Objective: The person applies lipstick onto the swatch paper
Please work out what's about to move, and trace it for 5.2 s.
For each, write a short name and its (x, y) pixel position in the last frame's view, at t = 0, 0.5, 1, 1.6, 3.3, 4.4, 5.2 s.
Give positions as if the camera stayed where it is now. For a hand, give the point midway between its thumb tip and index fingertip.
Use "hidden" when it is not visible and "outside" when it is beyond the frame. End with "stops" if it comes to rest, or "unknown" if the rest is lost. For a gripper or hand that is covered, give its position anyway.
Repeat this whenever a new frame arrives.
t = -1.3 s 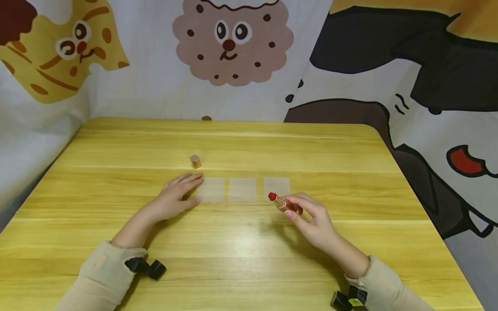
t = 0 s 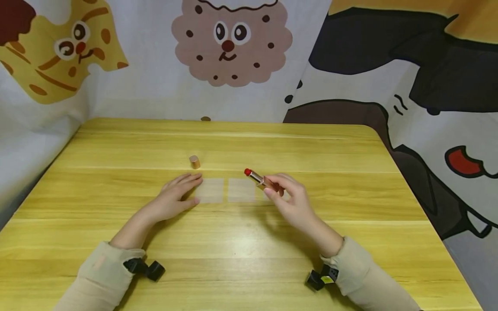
red lipstick in a metallic tube: (262, 181) (251, 177) (243, 180) (242, 177) (227, 180) (227, 183) (226, 187)
right hand: (264, 186) (254, 181) (245, 182) (243, 179) (226, 181) (226, 184) (225, 189)

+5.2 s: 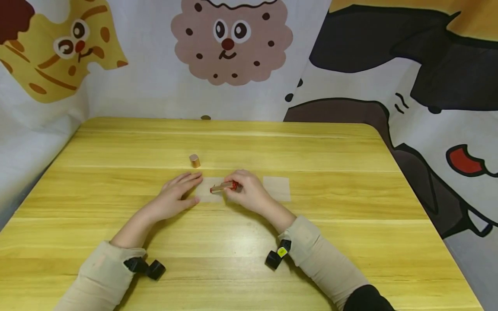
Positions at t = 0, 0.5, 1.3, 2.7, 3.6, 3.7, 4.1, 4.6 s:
red lipstick in a metallic tube: (226, 186) (224, 188) (226, 181) (237, 169) (246, 168) (248, 167) (254, 169) (264, 171)
right hand: (225, 188) (225, 190) (226, 182) (240, 168) (250, 167) (252, 167) (260, 168) (268, 170)

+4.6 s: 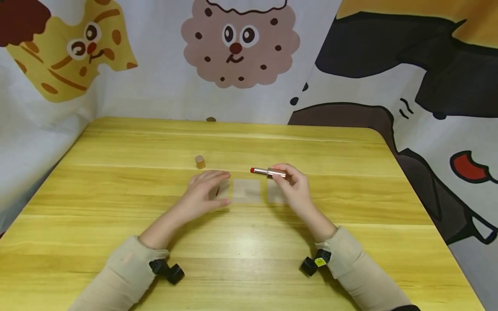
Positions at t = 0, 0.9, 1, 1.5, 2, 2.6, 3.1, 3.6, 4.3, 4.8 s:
red lipstick in a metallic tube: (269, 173) (278, 179) (278, 179) (279, 180) (278, 180) (276, 179) (270, 177) (266, 180) (264, 183) (264, 184)
left hand: (231, 189) (242, 190) stops
right hand: (274, 172) (283, 179) (283, 179) (284, 180) (283, 180) (281, 179) (273, 178) (269, 181) (266, 185) (265, 186)

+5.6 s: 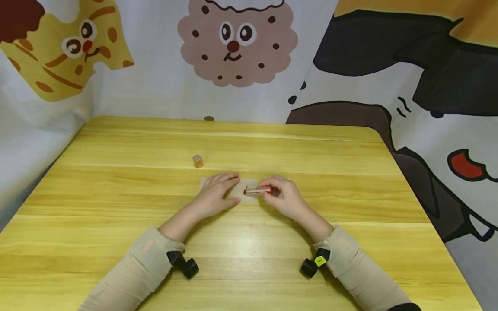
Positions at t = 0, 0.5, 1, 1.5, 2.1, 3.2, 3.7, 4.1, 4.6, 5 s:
red lipstick in a metallic tube: (260, 189) (260, 191) (260, 188) (264, 184) (268, 181) (283, 178) (292, 179) (295, 179) (302, 180) (304, 181)
right hand: (262, 191) (262, 192) (264, 188) (268, 184) (272, 181) (287, 178) (296, 178) (300, 179) (307, 180) (309, 181)

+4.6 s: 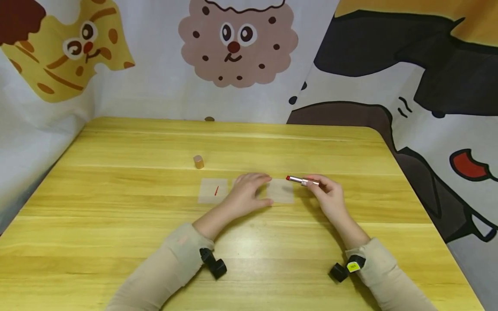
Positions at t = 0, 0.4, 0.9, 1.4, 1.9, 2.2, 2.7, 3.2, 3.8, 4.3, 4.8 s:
red lipstick in a metallic tube: (303, 181) (305, 181) (304, 182) (304, 181) (301, 181) (298, 182) (295, 183) (295, 184) (294, 187) stops
right hand: (308, 181) (310, 181) (309, 182) (310, 181) (306, 181) (302, 182) (299, 183) (298, 184) (298, 186) stops

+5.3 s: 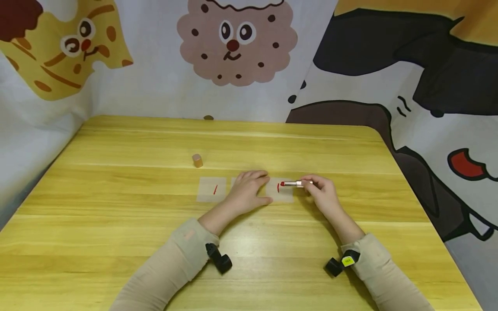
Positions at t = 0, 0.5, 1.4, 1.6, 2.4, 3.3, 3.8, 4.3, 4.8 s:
red lipstick in a metallic tube: (298, 183) (300, 180) (301, 176) (301, 175) (299, 174) (292, 181) (287, 184) (284, 187) (283, 190)
right hand: (303, 182) (305, 179) (307, 176) (307, 175) (306, 177) (298, 185) (294, 189) (290, 194) (287, 196)

